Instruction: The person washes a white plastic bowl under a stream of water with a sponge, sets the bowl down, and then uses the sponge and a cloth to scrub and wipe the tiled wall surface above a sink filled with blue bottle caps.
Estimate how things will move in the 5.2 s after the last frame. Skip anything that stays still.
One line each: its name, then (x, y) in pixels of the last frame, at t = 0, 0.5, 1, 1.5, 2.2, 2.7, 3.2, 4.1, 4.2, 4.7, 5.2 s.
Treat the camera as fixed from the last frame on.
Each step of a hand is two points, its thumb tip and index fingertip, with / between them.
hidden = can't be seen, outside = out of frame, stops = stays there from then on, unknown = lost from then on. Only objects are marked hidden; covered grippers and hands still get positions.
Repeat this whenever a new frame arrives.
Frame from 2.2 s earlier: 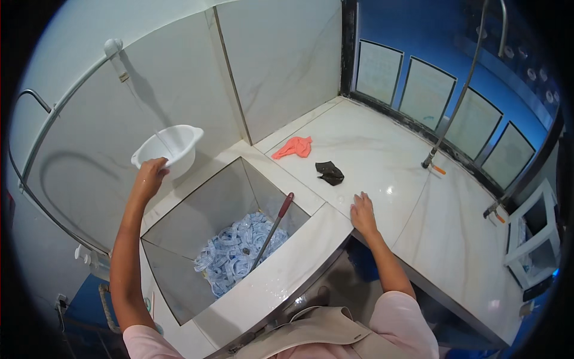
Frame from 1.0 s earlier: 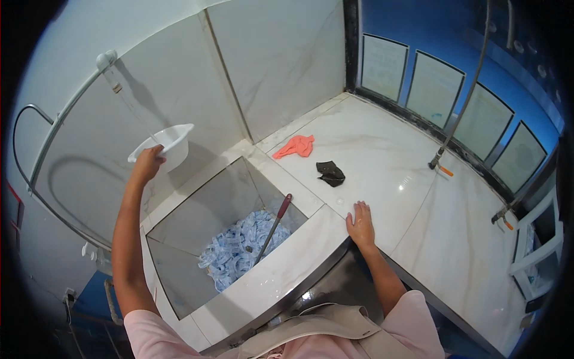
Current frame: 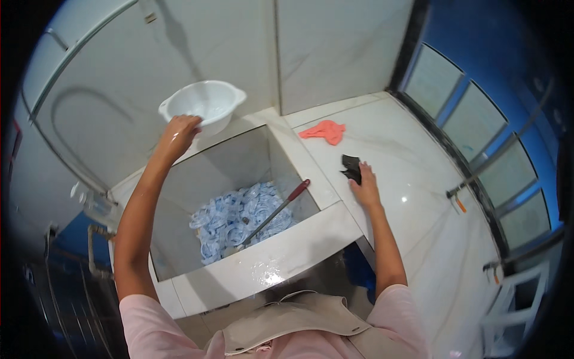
white plastic bowl: (205, 105) (202, 114) (214, 106) (219, 106) (210, 128) (161, 154) (196, 148) (212, 161) (210, 166) (193, 188) (215, 148)
black scouring pad: (352, 168) (316, 151) (322, 154) (342, 163) (343, 167) (333, 163) (344, 168) stops
blue scrub brush: hidden (122, 272) (122, 272) (122, 272) (122, 272) (122, 272) (122, 272) (122, 272) (122, 272) (122, 272) (120, 259)
left hand: (199, 128)/(200, 124) (206, 130)/(205, 122) (211, 109)/(211, 97) (223, 107)/(228, 95) (219, 129)/(217, 121) (163, 151)/(156, 148) (217, 155)/(217, 151) (218, 152)/(214, 147) (220, 169)/(216, 162) (169, 214)/(157, 206) (132, 265)/(119, 263)
right hand: (353, 181)/(360, 167) (329, 150)/(321, 149) (335, 153)/(325, 148) (353, 164)/(344, 159) (355, 164)/(347, 159) (343, 159)/(334, 155) (350, 168)/(350, 162) (212, 124)/(211, 128) (209, 123)/(207, 129) (219, 198)/(218, 191) (242, 161)/(241, 159)

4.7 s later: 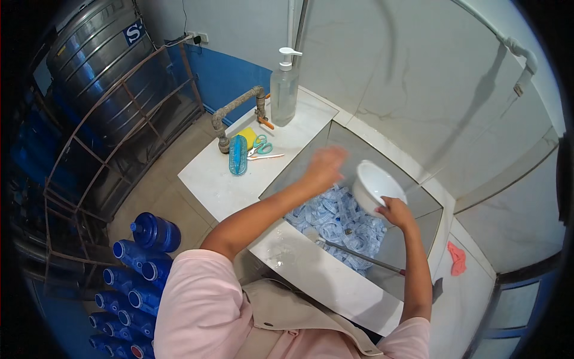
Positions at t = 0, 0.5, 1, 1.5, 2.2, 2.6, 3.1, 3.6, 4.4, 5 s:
white plastic bowl: (378, 188) (418, 185) (426, 179) (429, 181) (385, 188) (333, 167) (334, 113) (316, 101) (323, 104) (323, 104)
coral pink cloth: (457, 259) (457, 259) (457, 259) (457, 259) (457, 259) (457, 259) (457, 259) (457, 259) (453, 242) (402, 188)
blue scrub brush: (238, 154) (249, 144) (260, 150) (262, 147) (271, 143) (346, 125) (331, 114) stops
yellow sponge with scissors and toothbrush: (254, 142) (254, 142) (247, 136) (251, 136) (263, 138) (340, 125) (320, 104) stops
left hand: (335, 175)/(336, 158) (247, 155)/(237, 139) (257, 164)/(253, 139) (256, 166)/(259, 139) (262, 160)/(260, 141) (346, 146)/(335, 126) (310, 96)/(297, 73) (281, 86)/(262, 66) (412, 179)/(411, 176) (408, 190)/(411, 184)
right hand: (375, 213)/(378, 205) (412, 211)/(413, 208) (419, 205)/(421, 201) (422, 210)/(425, 205) (406, 192)/(402, 186) (336, 198)/(331, 193) (330, 140)/(328, 138) (318, 133)/(324, 115) (446, 239)/(448, 240) (414, 156)/(413, 158)

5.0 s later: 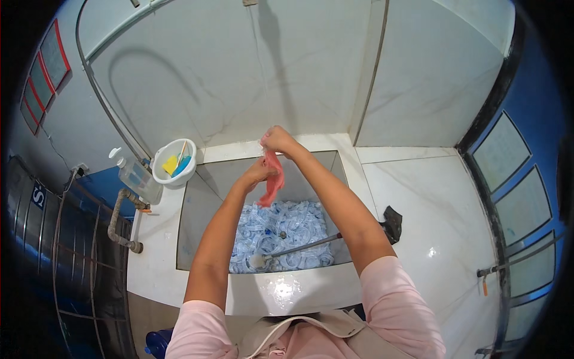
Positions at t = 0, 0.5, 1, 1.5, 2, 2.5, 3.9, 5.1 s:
coral pink cloth: (273, 175) (294, 159) (282, 153) (302, 171) (370, 157) (447, 82) (452, 135) (367, 87)
left hand: (282, 172)/(283, 163) (282, 130)/(283, 132) (279, 138)/(285, 140) (305, 158)/(312, 161) (377, 144)/(380, 144) (364, 198)/(354, 182) (351, 190)/(337, 180) (355, 189)/(343, 179)
right hand: (265, 141)/(268, 142) (292, 146)/(277, 152) (298, 138)/(289, 140) (314, 146)/(308, 160) (368, 155)/(359, 158) (456, 72)/(458, 75) (458, 141)/(460, 141) (355, 90)/(360, 89)

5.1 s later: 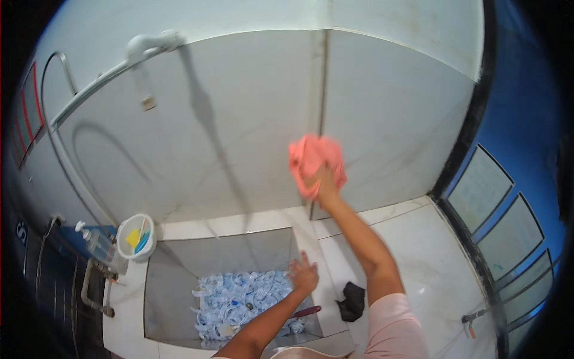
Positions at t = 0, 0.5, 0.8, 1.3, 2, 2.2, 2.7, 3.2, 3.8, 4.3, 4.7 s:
white plastic bowl: (136, 237) (136, 237) (136, 237) (136, 237) (133, 261) (130, 289) (120, 287) (141, 239) stops
coral pink cloth: (317, 162) (222, 168) (216, 167) (183, 201) (118, 167) (122, 207) (164, 226) (241, 220) (305, 222) (249, 267) (245, 255)
blue scrub brush: (142, 242) (142, 242) (142, 242) (142, 242) (141, 271) (137, 299) (126, 296) (148, 244) (150, 239) stops
yellow sponge with scissors and toothbrush: (135, 237) (135, 237) (135, 237) (135, 237) (129, 256) (128, 282) (118, 278) (136, 239) (141, 236) stops
left hand: (318, 263)/(305, 253) (236, 313)/(237, 307) (174, 294)/(178, 291) (142, 259)/(143, 267) (134, 283)/(140, 276) (128, 311)/(135, 306) (113, 310)/(118, 307) (143, 254)/(149, 252) (177, 256)/(180, 253) (247, 245)/(255, 252) (238, 238)/(246, 242)
right hand: (306, 164)/(313, 161) (202, 152)/(199, 151) (208, 157)/(207, 142) (169, 203)/(171, 203) (104, 169)/(109, 164) (112, 207)/(120, 214) (154, 241)/(154, 236) (240, 230)/(241, 219) (298, 225)/(306, 216) (241, 250)/(243, 248) (244, 244)/(242, 243)

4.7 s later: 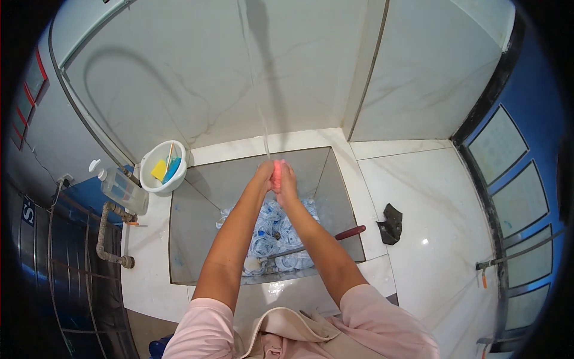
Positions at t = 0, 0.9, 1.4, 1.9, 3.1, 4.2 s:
coral pink cloth: (277, 176) (275, 204) (217, 220) (145, 246) (165, 203) (160, 202)
clear pump bottle: (123, 190) (123, 190) (123, 190) (123, 190) (114, 181) (132, 136)
left hand: (269, 158)/(277, 162) (288, 211)/(284, 212) (221, 220)/(224, 219) (127, 240)/(124, 239) (108, 173)/(95, 167) (133, 134)/(118, 133)
right hand: (279, 162)/(276, 162) (271, 180)/(271, 193) (208, 192)/(217, 196) (145, 223)/(154, 221) (156, 212)/(155, 198) (156, 224)/(155, 206)

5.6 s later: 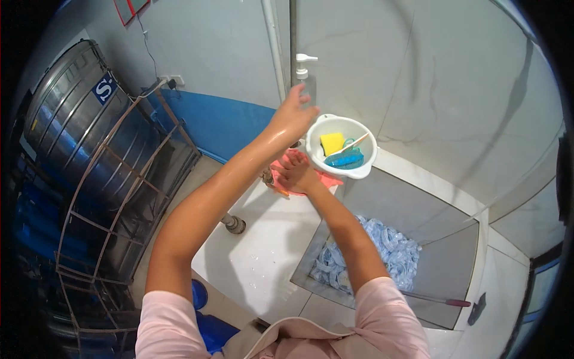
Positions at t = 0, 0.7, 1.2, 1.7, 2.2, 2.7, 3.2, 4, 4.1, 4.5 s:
coral pink cloth: (302, 172) (248, 181) (261, 246) (225, 264) (289, 302) (453, 337) (470, 325) (440, 234) (445, 235) (437, 218)
left hand: (319, 107)/(302, 87) (194, 203)/(196, 192) (172, 255)/(177, 246) (178, 266)/(184, 256) (280, 301)/(277, 280) (443, 350)/(455, 338) (485, 303)/(479, 306) (449, 206)/(449, 205) (451, 208)/(453, 205) (456, 191)/(451, 193)
right hand: (279, 179)/(275, 166) (235, 190)/(235, 180) (250, 263)/(253, 246) (198, 269)/(196, 255) (303, 321)/(307, 306) (449, 347)/(458, 337) (480, 323)/(485, 313) (464, 194)/(459, 193) (466, 192)/(461, 193) (460, 198)/(446, 199)

